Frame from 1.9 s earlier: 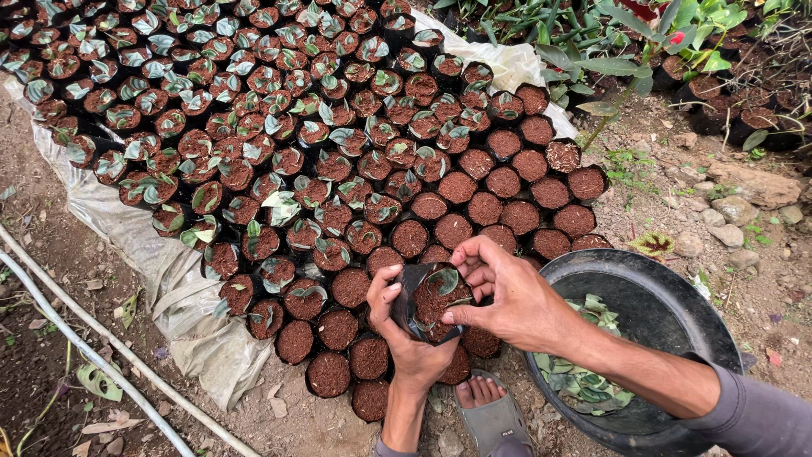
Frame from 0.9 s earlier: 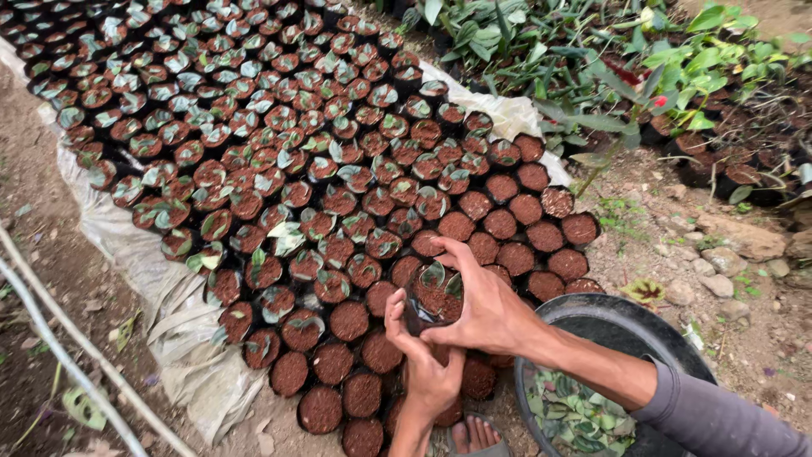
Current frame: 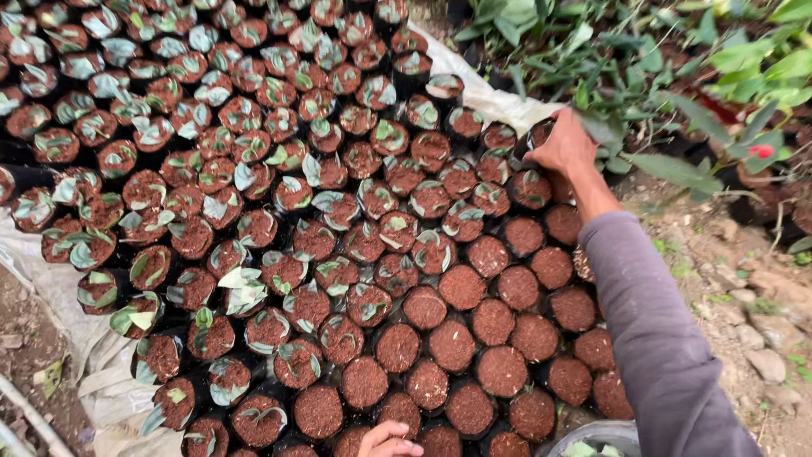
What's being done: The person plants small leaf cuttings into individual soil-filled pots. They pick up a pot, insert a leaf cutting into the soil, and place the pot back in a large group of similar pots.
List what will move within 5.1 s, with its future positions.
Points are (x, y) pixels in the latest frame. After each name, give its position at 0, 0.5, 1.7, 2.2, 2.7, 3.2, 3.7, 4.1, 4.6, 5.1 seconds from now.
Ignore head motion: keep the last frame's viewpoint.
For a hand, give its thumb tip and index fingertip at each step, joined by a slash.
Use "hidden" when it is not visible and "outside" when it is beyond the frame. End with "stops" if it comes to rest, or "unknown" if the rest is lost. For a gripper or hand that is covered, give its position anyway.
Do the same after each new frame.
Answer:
black soil pot with leaf cuttings: (538, 140) (519, 156) (500, 181) stops
black soil-filled pot: hidden hidden (571, 176) outside outside outside outside outside outside outside
left hand: (407, 439)/(400, 435) outside/(411, 452) outside outside outside outside outside outside outside outside
right hand: (517, 157)/(557, 104) (495, 179)/(522, 126) (597, 166)/(586, 159) outside outside outside outside outside outside outside

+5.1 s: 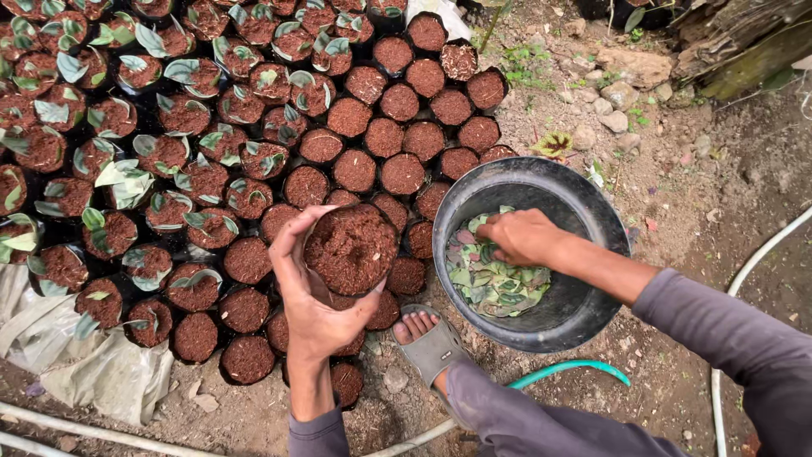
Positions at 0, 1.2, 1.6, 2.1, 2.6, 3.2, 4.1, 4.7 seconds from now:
black soil-filled pot: (350, 250) (370, 293) (381, 301) (379, 301) (379, 315) (392, 330) (396, 324) (379, 334)
small dark green leaf cutting: hidden (343, 276) (347, 280) (354, 285) (346, 306) (375, 303) (375, 303) hidden
left hand: (382, 281)/(308, 214) (397, 318)/(332, 246) (399, 332)/(343, 256) (401, 332)/(345, 256) (403, 341)/(343, 264) (413, 358)/(358, 275) (416, 354)/(364, 269) (406, 366)/(349, 276)
right hand: (497, 257)/(481, 235) (363, 276)/(352, 252) (374, 284)/(359, 242) (375, 290)/(366, 263) (368, 302)/(360, 275) (372, 322)/(341, 270) (383, 301)/(352, 267) (363, 329)/(335, 275)

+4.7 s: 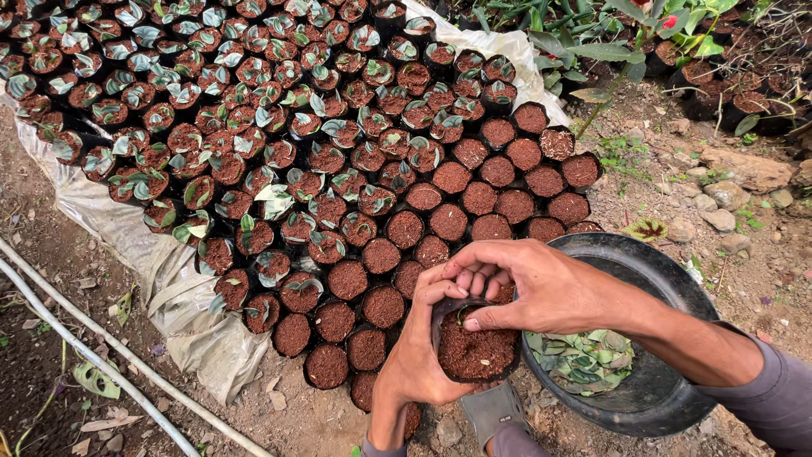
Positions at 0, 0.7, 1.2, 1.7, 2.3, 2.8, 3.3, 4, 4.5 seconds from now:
black soil-filled pot: (476, 343) (474, 341) (441, 292) (432, 287) (424, 288) (418, 293) (420, 285) (414, 297) (422, 301)
striped green leaf cutting: hidden hidden hidden hidden hidden (524, 320) (497, 269) (450, 281) (437, 306)
left hand: (492, 380)/(463, 287) (489, 371)/(459, 286) (473, 313)/(409, 251) (465, 305)/(408, 251) (457, 307)/(406, 250) (448, 312)/(397, 256) (448, 314)/(390, 252) (449, 308)/(380, 262) (454, 310)/(392, 266)
right hand: (469, 328)/(452, 284) (464, 319)/(448, 277) (471, 330)/(449, 297) (511, 346)/(517, 336) (529, 361)/(548, 349) (525, 309)/(519, 311) (511, 268)/(499, 262) (459, 291)/(457, 275) (447, 309)/(449, 289)

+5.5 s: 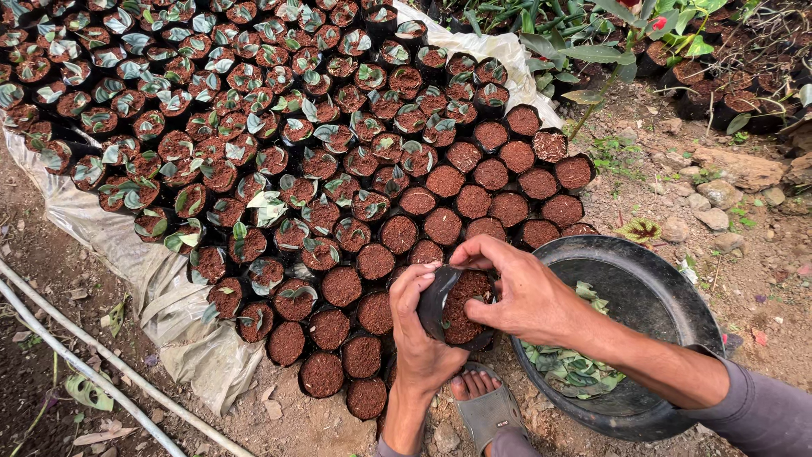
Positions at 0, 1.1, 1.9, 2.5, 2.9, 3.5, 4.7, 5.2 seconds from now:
black soil-filled pot: (458, 306) (443, 297) (450, 311) (461, 312) (421, 295) (445, 306) (439, 309) (436, 310)
small dark green leaf cutting: hidden (418, 306) (424, 317) (404, 309) (392, 304) (421, 318) (414, 320) (413, 324)
striped green leaf cutting: hidden (461, 300) (464, 321) (448, 308) (438, 300) (464, 310) (457, 312) (454, 314)
left hand: (486, 319)/(429, 275) (482, 316)/(415, 259) (482, 322)/(421, 269) (487, 328)/(441, 272) (459, 316)/(399, 260) (459, 334)/(429, 269) (455, 337)/(423, 273) (449, 340)/(420, 275)
right hand: (469, 308)/(458, 262) (478, 274)/(468, 259) (478, 325)/(466, 295) (475, 304)/(465, 288) (618, 420)/(593, 424) (542, 353)/(533, 344) (548, 348)/(526, 326) (541, 338)/(535, 319)

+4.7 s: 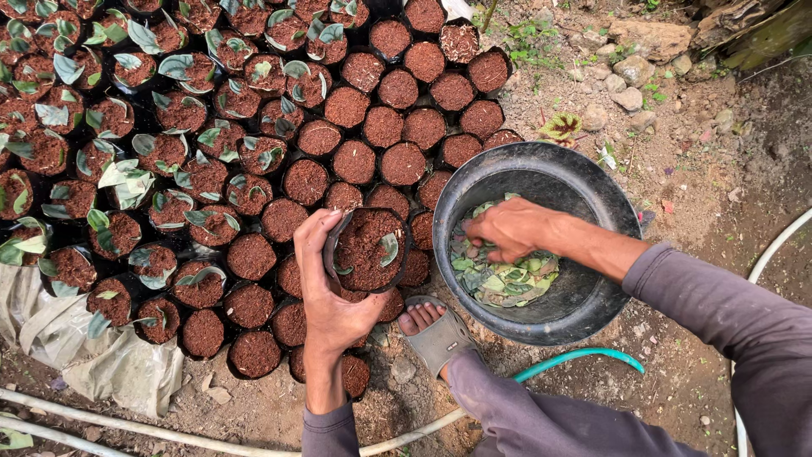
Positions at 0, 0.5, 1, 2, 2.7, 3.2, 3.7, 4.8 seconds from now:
black soil-filled pot: (368, 250) (365, 253) (364, 252) (360, 265) (378, 280) (388, 292) (391, 299) (384, 308)
striped green leaf cutting: (390, 249) (387, 252) (386, 251) (382, 264) (402, 283) (410, 299) (411, 302) (404, 312)
pale green leaf cutting: hidden hidden hidden (394, 254) (372, 268) hidden hidden hidden
left hand: (393, 275)/(339, 214) (387, 280)/(336, 217) (389, 279)/(334, 218) (383, 294)/(323, 231) (396, 321)/(342, 241) (393, 336)/(353, 251) (400, 334)/(363, 257) (394, 340)/(355, 268)
right hand: (493, 255)/(470, 238) (486, 246)/(478, 229) (478, 249)/(483, 230) (413, 249)/(394, 240) (389, 262)/(376, 247) (381, 282)/(363, 236) (388, 276)/(370, 248) (380, 306)/(358, 261)

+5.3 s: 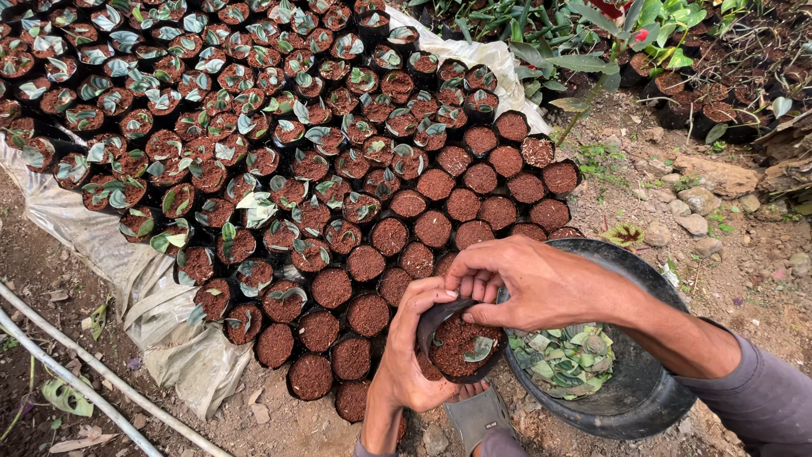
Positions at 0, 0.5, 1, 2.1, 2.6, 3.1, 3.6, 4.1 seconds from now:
black soil-filled pot: (462, 341) (460, 341) (456, 335) (530, 50) (488, 70) (472, 80) stops
left hand: (473, 375)/(452, 295) (458, 376)/(451, 295) (463, 364)/(447, 291) (397, 297)/(395, 274) (398, 322)/(395, 304) (323, 302)/(328, 290) (142, 441)/(144, 426) (131, 438)/(142, 436)
right hand: (471, 322)/(454, 291) (473, 313)/(457, 288) (467, 309)/(454, 284) (509, 75)/(535, 24) (476, 99)/(480, 53) (470, 98)/(483, 43) (433, 141)/(447, 133) (374, 279)/(384, 252)

